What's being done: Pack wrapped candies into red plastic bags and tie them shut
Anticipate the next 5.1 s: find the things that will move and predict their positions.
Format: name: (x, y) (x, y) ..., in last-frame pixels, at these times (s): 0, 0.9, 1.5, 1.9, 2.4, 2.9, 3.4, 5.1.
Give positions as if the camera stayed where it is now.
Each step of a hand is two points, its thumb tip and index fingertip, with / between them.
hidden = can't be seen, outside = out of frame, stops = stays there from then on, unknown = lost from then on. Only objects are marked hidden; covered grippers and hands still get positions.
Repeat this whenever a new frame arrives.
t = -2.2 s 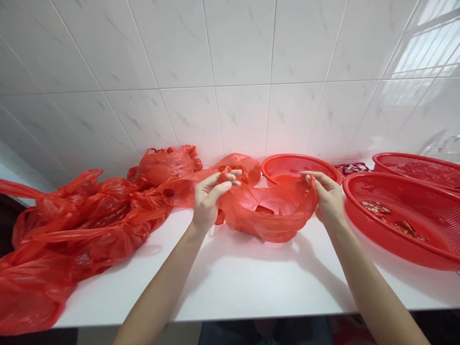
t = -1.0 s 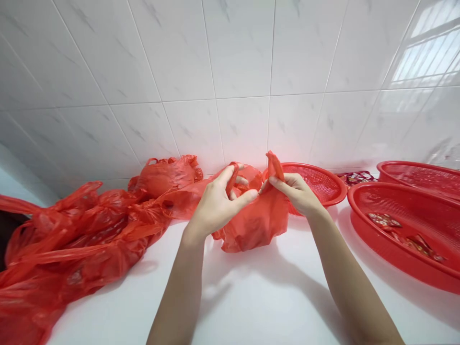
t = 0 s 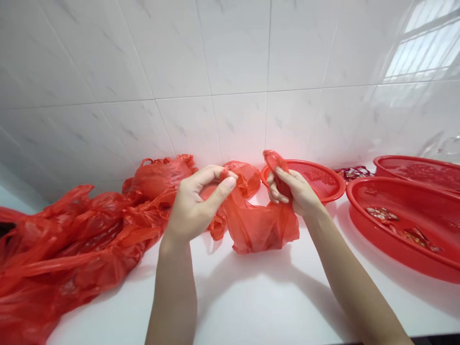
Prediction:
red plastic bag with candies: (262, 223) (267, 243) (265, 244) (262, 233) (264, 230) (269, 236) (268, 231) (255, 231)
left hand: (235, 178)/(237, 183) (258, 194)/(266, 200) (261, 194)/(265, 195) (250, 195)/(254, 192) (260, 209)/(271, 212) (259, 208)/(271, 215) (259, 205)/(249, 204) (246, 180)/(239, 184)
right hand: (273, 167)/(269, 184) (254, 207)/(269, 211) (248, 213)/(273, 217) (254, 185)/(272, 206) (255, 179)/(257, 200) (253, 186)/(260, 204) (257, 185)/(258, 200) unknown

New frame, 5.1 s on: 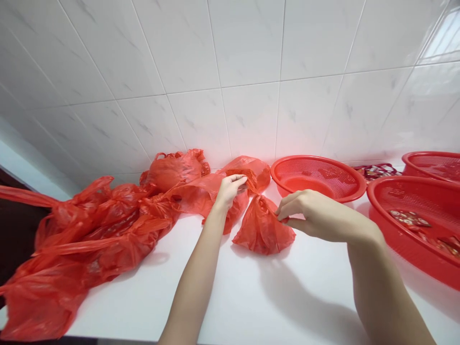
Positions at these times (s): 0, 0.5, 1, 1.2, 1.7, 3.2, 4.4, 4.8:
red plastic bag with candies: (262, 228) (260, 219) (267, 242) (272, 241) (285, 236) hidden (109, 236) (109, 236)
empty red plastic bag: hidden hidden hidden hidden hidden hidden (236, 199) (231, 209)
translucent red plastic bag holding spare bags: (201, 196) (201, 196) (201, 196) (201, 196) (201, 196) (201, 196) (213, 196) (216, 198)
left hand: (254, 176)/(248, 179) (247, 165)/(242, 166) (278, 181)/(277, 172) (298, 199)/(287, 164) (300, 207)/(303, 211) unknown

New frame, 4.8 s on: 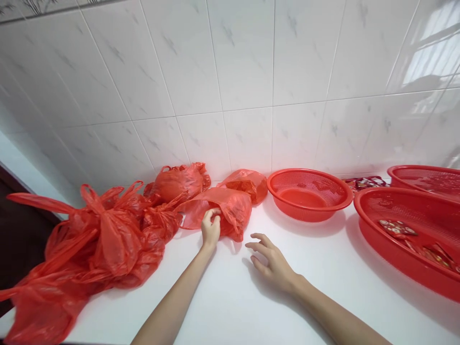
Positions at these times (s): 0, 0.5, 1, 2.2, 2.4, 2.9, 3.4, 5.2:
empty red plastic bag: (230, 218) (240, 226) (231, 227) (255, 217) (258, 215) (265, 224) (278, 253) (261, 232)
translucent red plastic bag holding spare bags: (216, 206) (224, 212) (215, 208) (209, 217) (208, 217) (212, 215) stops
left hand: (219, 217)/(222, 215) (240, 228)/(238, 220) (208, 212)/(199, 225) (231, 217)/(236, 216) (237, 219)/(237, 222) (236, 223)/(235, 231) (256, 272)/(260, 262) (235, 228)/(240, 231)
right hand: (255, 258)/(243, 249) (247, 255)/(241, 233) (243, 237)/(240, 219) (280, 208)/(272, 199) (287, 206)/(283, 193) (290, 207)/(290, 206) (283, 223)/(283, 223) (277, 231)/(282, 216)

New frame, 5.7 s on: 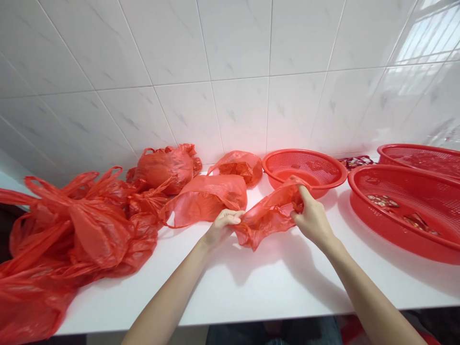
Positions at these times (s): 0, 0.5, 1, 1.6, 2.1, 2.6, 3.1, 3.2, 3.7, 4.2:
empty red plastic bag: (270, 215) (273, 210) (267, 213) (265, 217) (268, 222) (268, 220) (266, 224) (267, 222) (268, 225) (265, 226)
left hand: (239, 218)/(232, 223) (258, 226)/(264, 220) (262, 229)/(246, 245) (258, 242)/(251, 251) (258, 231)/(245, 248) (256, 231)/(266, 226) (256, 237)/(261, 239) (253, 236)/(256, 238) (249, 231)/(261, 235) (252, 227)/(249, 243)
right hand: (296, 212)/(289, 189) (294, 221)/(285, 199) (300, 220)/(292, 190) (279, 221)/(268, 226) (293, 231)/(296, 229) (281, 221)/(278, 227) (277, 231)/(278, 207) (280, 232)/(280, 206) (277, 221)/(270, 219) (275, 228)/(277, 212)

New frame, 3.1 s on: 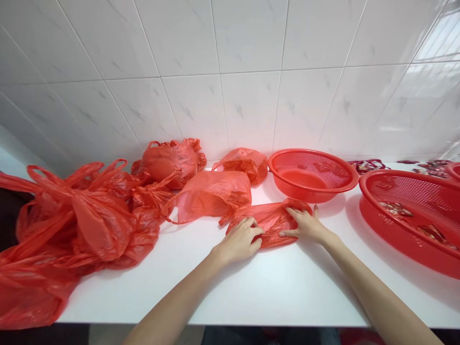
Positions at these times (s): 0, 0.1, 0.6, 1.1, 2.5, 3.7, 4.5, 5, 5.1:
left hand: (258, 238)/(263, 240) (255, 236)/(258, 238) (251, 231)/(264, 236) (255, 227)/(251, 244) (236, 228)/(248, 216) (249, 242)/(255, 221) (256, 234)/(269, 234) (249, 227)/(253, 229) (246, 229)/(249, 230)
right hand: (280, 233)/(282, 208) (283, 233)/(284, 207) (281, 222)/(274, 220) (278, 230)/(281, 213) (285, 226)/(285, 222) (299, 213)/(292, 215) (281, 239)/(277, 223) (286, 234)/(290, 240) (288, 233)/(294, 238)

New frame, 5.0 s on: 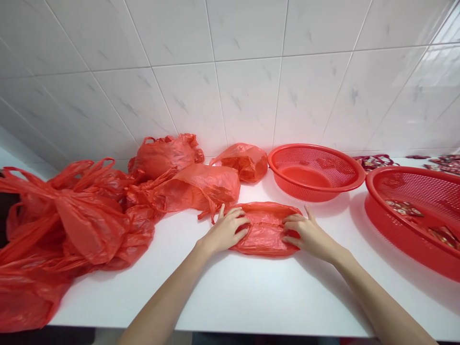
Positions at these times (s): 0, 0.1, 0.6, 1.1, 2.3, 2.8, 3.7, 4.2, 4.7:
empty red plastic bag: (264, 230) (266, 229) (268, 224) (270, 228) (270, 224) (272, 222) stops
left hand: (246, 228)/(251, 229) (244, 229)/(247, 230) (245, 230)/(252, 230) (254, 238)/(246, 238) (249, 232)/(249, 233) (260, 230)/(265, 232) (280, 261)/(286, 267) stops
right hand: (286, 234)/(290, 242) (288, 234)/(295, 239) (291, 223)/(291, 226) (286, 240)/(285, 214) (288, 236)/(284, 215) (290, 214)/(288, 215) (350, 196)/(343, 181) (377, 229)/(370, 223) (395, 248)/(385, 238)

